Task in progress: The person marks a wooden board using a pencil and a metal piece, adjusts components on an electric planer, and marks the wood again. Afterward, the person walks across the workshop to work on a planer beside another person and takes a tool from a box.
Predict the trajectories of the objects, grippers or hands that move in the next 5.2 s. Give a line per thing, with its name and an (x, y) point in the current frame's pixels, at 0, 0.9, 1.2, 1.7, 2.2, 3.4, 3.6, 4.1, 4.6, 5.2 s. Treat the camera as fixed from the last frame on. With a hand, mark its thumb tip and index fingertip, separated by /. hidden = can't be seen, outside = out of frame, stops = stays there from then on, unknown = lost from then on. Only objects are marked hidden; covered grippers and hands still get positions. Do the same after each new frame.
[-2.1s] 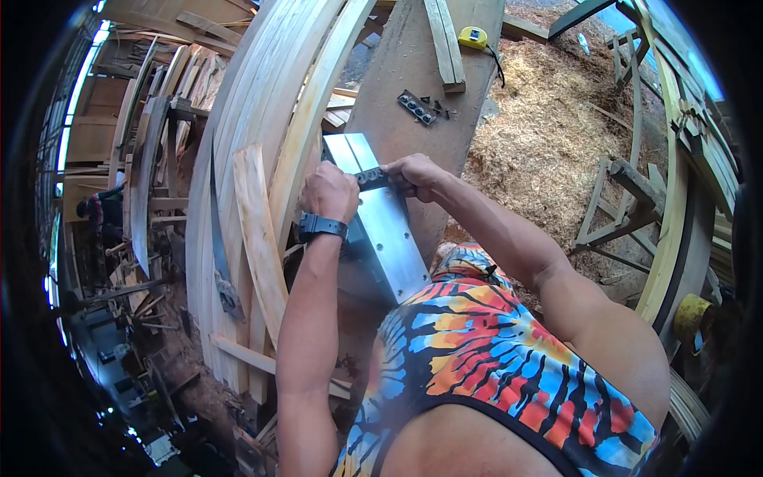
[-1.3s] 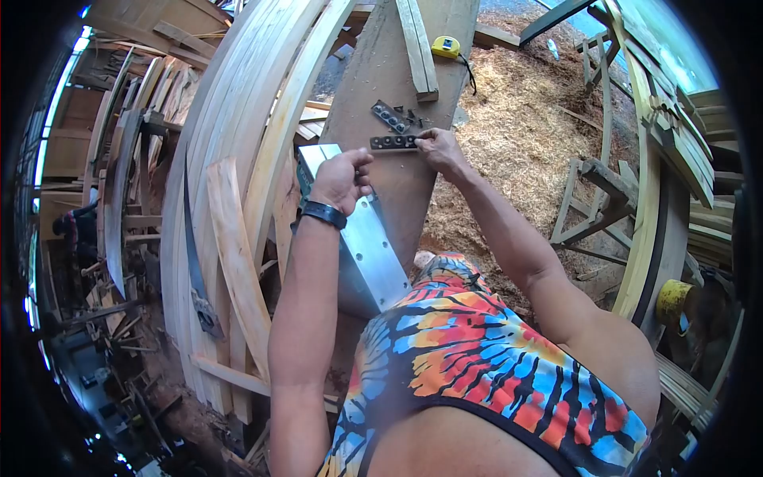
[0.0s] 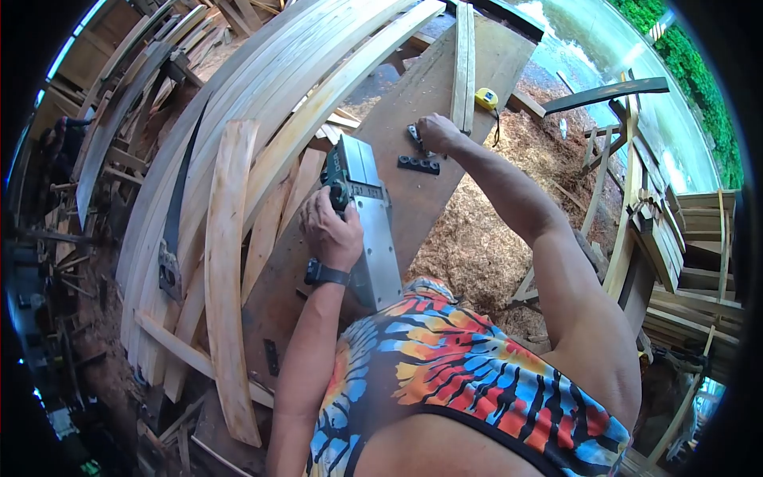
right hand: (429, 137)/(426, 138) (358, 188)/(371, 161) (356, 188)/(370, 164) (356, 184)/(370, 163) (357, 187)/(373, 166) (361, 183)/(372, 162) (360, 185)/(376, 159) (359, 186)/(375, 171) (361, 187)/(376, 165) (369, 173)/(399, 140)

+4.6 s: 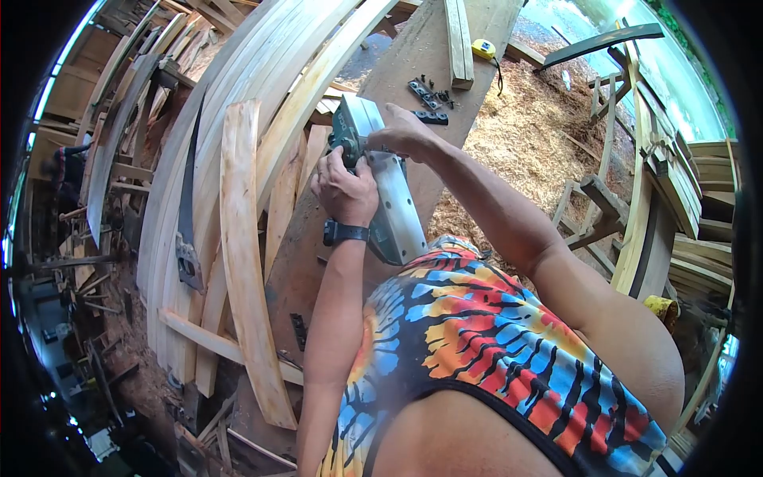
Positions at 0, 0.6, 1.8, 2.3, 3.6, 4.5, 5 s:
green electric planer with silver base: (379, 181) (377, 178) (329, 222) stops
slotted metal planer blade: hidden (379, 133) (274, 275) (250, 289) stops
left hand: (361, 161)/(341, 150) (361, 160)/(340, 148) (263, 293)/(264, 293) (243, 309)/(245, 309) (253, 304)/(256, 305) (253, 303)/(254, 305) (266, 299)/(254, 302)
right hand: (370, 141)/(383, 120) (376, 125)/(402, 93) (290, 248)/(278, 230) (249, 266)/(253, 259) (253, 265)/(249, 267) stops

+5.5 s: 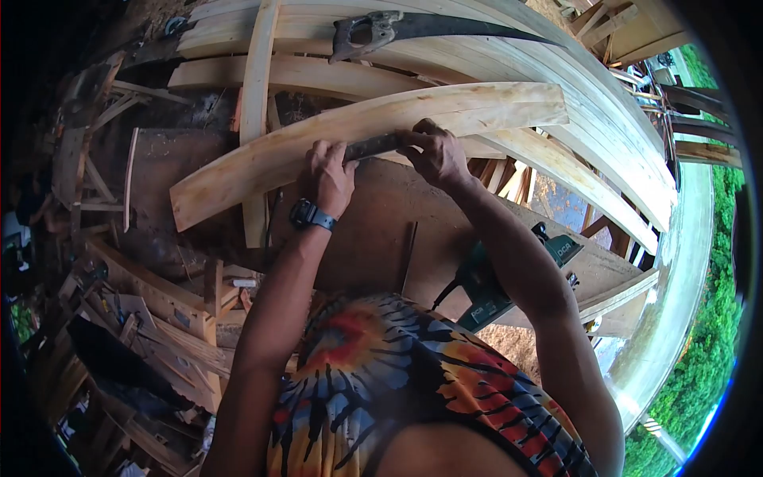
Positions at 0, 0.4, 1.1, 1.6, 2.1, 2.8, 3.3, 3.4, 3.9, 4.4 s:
long dark pencil: (410, 255) (410, 255) (410, 255) (410, 255) (410, 255) (411, 260) (435, 248) (455, 235) (492, 175) (399, 123)
left hand: (353, 163)/(344, 145) (351, 164)/(346, 142) (353, 166)/(359, 152) (355, 161)/(361, 151) (390, 180)/(389, 168) (378, 154)/(360, 101) (393, 196)/(401, 164) (395, 195)/(407, 163) (401, 181)/(401, 146) (400, 186)/(401, 161)
right hand: (403, 149)/(399, 135) (401, 151)/(398, 133) (404, 146)/(400, 135) (404, 147)/(402, 134) (424, 161)/(427, 143) (401, 267)/(416, 264) (430, 250)/(435, 253) (445, 241)/(452, 234) (442, 160)/(442, 153) (362, 135)/(363, 130)

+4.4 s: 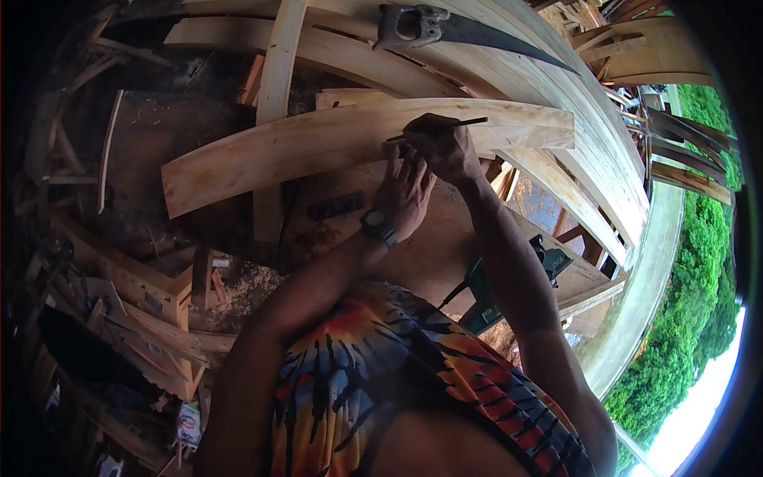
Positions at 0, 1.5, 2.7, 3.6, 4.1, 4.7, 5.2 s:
long dark pencil: (438, 129) (472, 125) (479, 127) (435, 130) (433, 128) (440, 125) (567, 224)
right hand: (410, 139)/(410, 132) (450, 136)/(447, 133) (461, 136)/(458, 135) (410, 138)/(409, 132) (408, 138)/(406, 132) (425, 133)/(424, 127) (545, 210)/(546, 204)

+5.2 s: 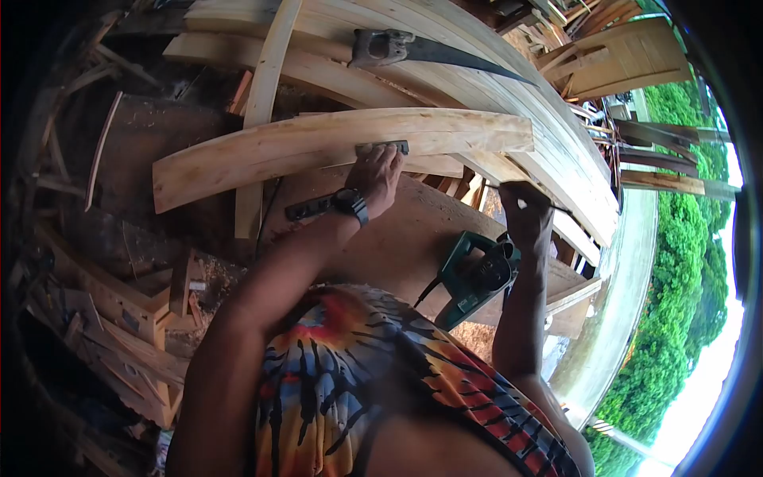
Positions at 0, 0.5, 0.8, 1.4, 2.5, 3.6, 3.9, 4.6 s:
slotted metal planer blade: (381, 149) (384, 149) (393, 148) (395, 139) (374, 232) (363, 237) stops
long dark pencil: (527, 199) (483, 194) (468, 203) (461, 294) (418, 262) (397, 245) (385, 240) (397, 242)
left hand: (390, 178)/(398, 154) (394, 175)/(403, 153) (383, 159)/(384, 154) (388, 135)/(382, 132) (367, 225)/(361, 226) (313, 284)/(301, 277) (297, 286)/(288, 278) (285, 283)/(280, 267)
right hand: (504, 189)/(505, 186) (462, 188)/(456, 184) (445, 195)/(441, 191) (447, 280)/(443, 276) (408, 267)/(406, 277) (394, 252)/(400, 258) (386, 232)/(395, 232) (208, 310)/(206, 283)

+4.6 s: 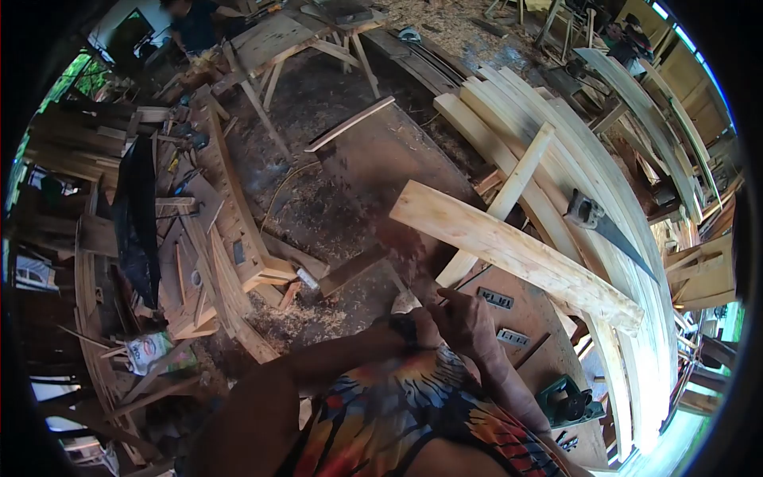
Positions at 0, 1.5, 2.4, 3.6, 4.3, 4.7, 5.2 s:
left hand: (447, 334)/(449, 322) (415, 357)/(416, 351) (329, 285)/(332, 283) (340, 297)/(345, 300) (324, 268)/(335, 272) (302, 276)/(316, 276) (299, 269)/(309, 268)
right hand: (431, 312)/(438, 295) (363, 328)/(352, 313) (292, 241)/(294, 230) (354, 213)/(358, 211) (315, 247)/(324, 239) (318, 293)/(326, 289) (302, 278)/(310, 278)

